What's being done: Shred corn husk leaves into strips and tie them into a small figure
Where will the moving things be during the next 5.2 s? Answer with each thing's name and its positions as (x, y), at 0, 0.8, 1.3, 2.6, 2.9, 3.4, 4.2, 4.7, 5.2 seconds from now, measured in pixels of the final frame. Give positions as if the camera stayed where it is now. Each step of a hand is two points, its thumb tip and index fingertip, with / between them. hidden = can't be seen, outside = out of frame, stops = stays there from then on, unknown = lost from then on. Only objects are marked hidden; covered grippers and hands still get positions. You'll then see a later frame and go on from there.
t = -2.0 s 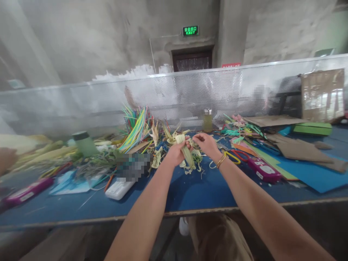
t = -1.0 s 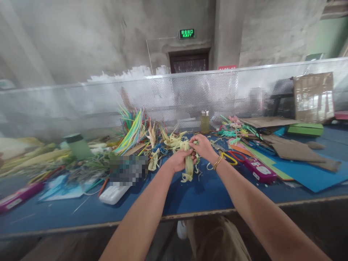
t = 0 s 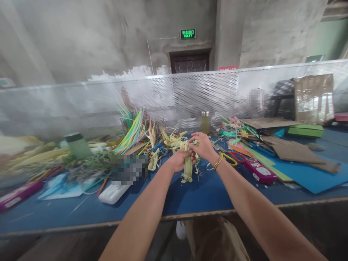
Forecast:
pale yellow corn husk bundle: (188, 159) (187, 159) (187, 160) (197, 152) (196, 152) (197, 150) (191, 148) (194, 148) (191, 152)
right hand: (190, 145)/(190, 144) (191, 146)/(191, 145) (190, 146)/(190, 141) (199, 137)/(200, 139) (199, 138)/(200, 139) (199, 137)/(200, 136) (189, 146)/(192, 147) (191, 140)/(192, 141) (189, 143)/(190, 144)

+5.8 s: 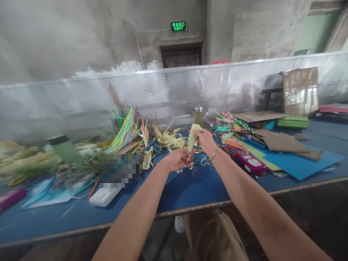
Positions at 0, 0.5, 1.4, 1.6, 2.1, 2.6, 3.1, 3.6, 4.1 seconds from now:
pale yellow corn husk bundle: (192, 140) (192, 140) (188, 144) (188, 143) (188, 142) (185, 143) (181, 149) (183, 151) (183, 151)
left hand: (192, 157)/(195, 151) (193, 152)/(195, 153) (192, 150)/(192, 151) (192, 151)/(193, 151) (189, 148)/(188, 151) (188, 146)/(189, 149) (180, 140)/(181, 141) (183, 144)/(184, 142) (184, 145)/(186, 144)
right hand: (193, 131)/(193, 131) (194, 130)/(194, 131) (187, 137)/(187, 137) (188, 136)/(188, 137) (186, 136)/(187, 138) (183, 141)/(186, 145) (178, 145)/(181, 149) (185, 139)/(185, 141) (185, 138)/(184, 140)

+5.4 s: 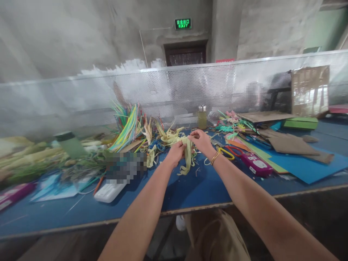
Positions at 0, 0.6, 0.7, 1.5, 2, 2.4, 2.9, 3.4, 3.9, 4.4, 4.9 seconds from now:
pale yellow corn husk bundle: (188, 151) (190, 145) (191, 144) (197, 137) (204, 130) (192, 139) (192, 137) (196, 137) (195, 137) (191, 139) (195, 134)
left hand: (189, 144)/(191, 143) (194, 147)/(197, 147) (195, 148)/(197, 148) (198, 150)/(199, 151) (199, 156)/(200, 157) (187, 137)/(192, 139) (194, 146)/(196, 146) (194, 159)/(199, 149) (194, 146)/(194, 151) (192, 147)/(190, 150) (192, 148)/(193, 150)
right hand: (189, 137)/(191, 137) (190, 134)/(193, 137) (191, 134)/(193, 136) (195, 130)/(197, 132) (204, 123)/(203, 127) (192, 131)/(191, 134) (191, 134)/(189, 136) (195, 132)/(194, 134) (195, 133)/(193, 135) (190, 137)/(187, 141) (191, 139)/(191, 139)

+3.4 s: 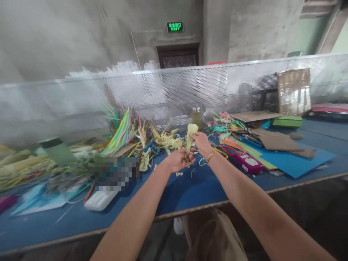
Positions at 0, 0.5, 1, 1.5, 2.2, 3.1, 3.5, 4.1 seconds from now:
pale yellow corn husk bundle: (190, 139) (189, 139) (185, 141) (189, 136) (202, 126) (184, 137) (184, 137) (187, 135)
left hand: (189, 161)/(194, 150) (189, 148)/(188, 152) (186, 149)/(185, 152) (187, 149)/(188, 152) (190, 155)/(190, 159) (186, 151)/(187, 149) (184, 146)/(184, 151) (183, 153)/(186, 149)
right hand: (189, 133)/(188, 136) (189, 135)/(187, 137) (184, 139)/(181, 143) (185, 141)/(185, 141) (197, 129)/(197, 129) (181, 141)/(180, 141) (179, 141)/(178, 143) (182, 138)/(182, 140)

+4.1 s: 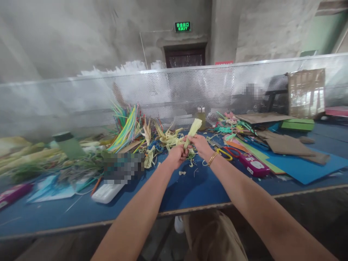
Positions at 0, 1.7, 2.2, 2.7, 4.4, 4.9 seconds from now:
pale yellow corn husk bundle: (191, 135) (165, 146) (176, 134) (185, 140) hidden (163, 132)
thin green string: hidden (189, 153) (192, 144) hidden (238, 132) (215, 159)
left hand: (187, 152)/(190, 148) (161, 140)/(161, 140) (172, 131)/(172, 130) (188, 139)/(189, 140) unknown
right hand: (186, 138)/(186, 139) (188, 147)/(190, 148) (195, 136)/(196, 137) (190, 141)/(191, 141) (245, 109)/(245, 107) (229, 160)/(225, 159)

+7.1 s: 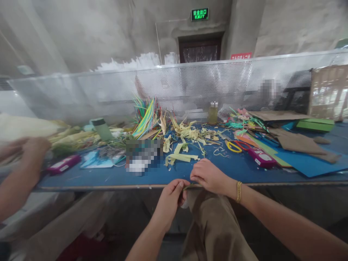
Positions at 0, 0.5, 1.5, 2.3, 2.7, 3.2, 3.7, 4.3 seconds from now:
pale yellow corn husk bundle: (179, 155) (179, 155) (180, 146) (188, 136) (193, 133) (194, 133) (196, 132) (205, 130)
thin green string: (202, 157) (205, 156) (209, 155) stops
left hand: (186, 182)/(189, 186) (169, 173)/(170, 173) (187, 146)/(187, 147) (178, 129)/(179, 132) (196, 130)/(196, 135) (194, 127)/(201, 132) (202, 130)/(202, 132) (205, 140)/(206, 142)

